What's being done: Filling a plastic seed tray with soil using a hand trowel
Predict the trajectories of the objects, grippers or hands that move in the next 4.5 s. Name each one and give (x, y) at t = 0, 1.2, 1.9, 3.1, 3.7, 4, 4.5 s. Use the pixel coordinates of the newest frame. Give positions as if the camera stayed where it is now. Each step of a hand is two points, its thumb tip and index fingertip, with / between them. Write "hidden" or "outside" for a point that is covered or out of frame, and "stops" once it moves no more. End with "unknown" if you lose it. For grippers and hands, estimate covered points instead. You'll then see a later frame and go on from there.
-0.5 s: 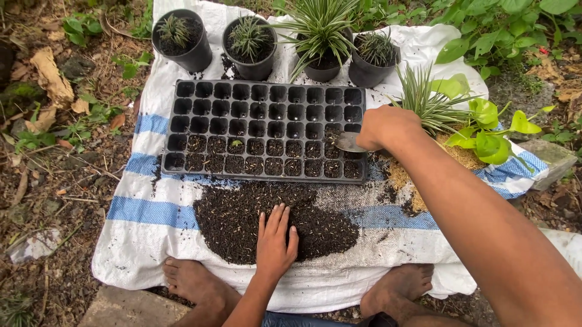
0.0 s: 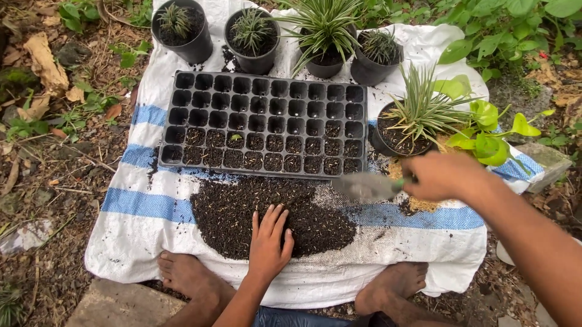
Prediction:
metal hand trowel with green handle: (382, 186) (385, 223) (366, 223) (352, 140) (361, 134) (378, 200) (354, 210)
left hand: (289, 232)/(286, 210) (316, 246)/(305, 218) (313, 244)/(305, 216) (311, 244)/(303, 219) (311, 245)/(303, 221) (309, 245)/(301, 219) (307, 243)/(298, 217)
right hand: (406, 186)/(417, 185) (412, 229)/(411, 216) (386, 228)/(386, 218) (370, 142)/(377, 141) (382, 134)/(399, 146) (407, 201)/(410, 194) (377, 214)/(376, 205)

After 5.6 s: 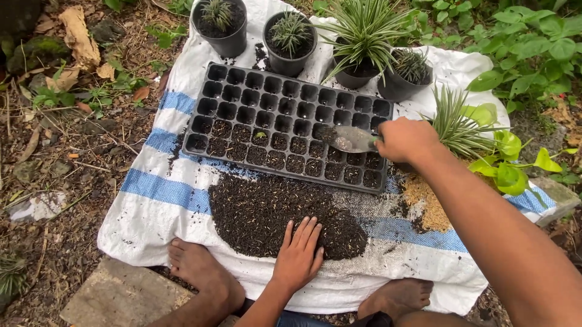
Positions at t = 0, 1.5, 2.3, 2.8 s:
metal hand trowel with green handle: (366, 141) (373, 211) (361, 140) (341, 125)
left hand: (321, 250)/(317, 224) (309, 230)/(311, 220) (248, 147)/(244, 147) (233, 148)/(227, 155)
right hand: (381, 144)/(392, 142) (399, 215)/(401, 210) (382, 143)/(385, 140) (362, 127)/(368, 126)

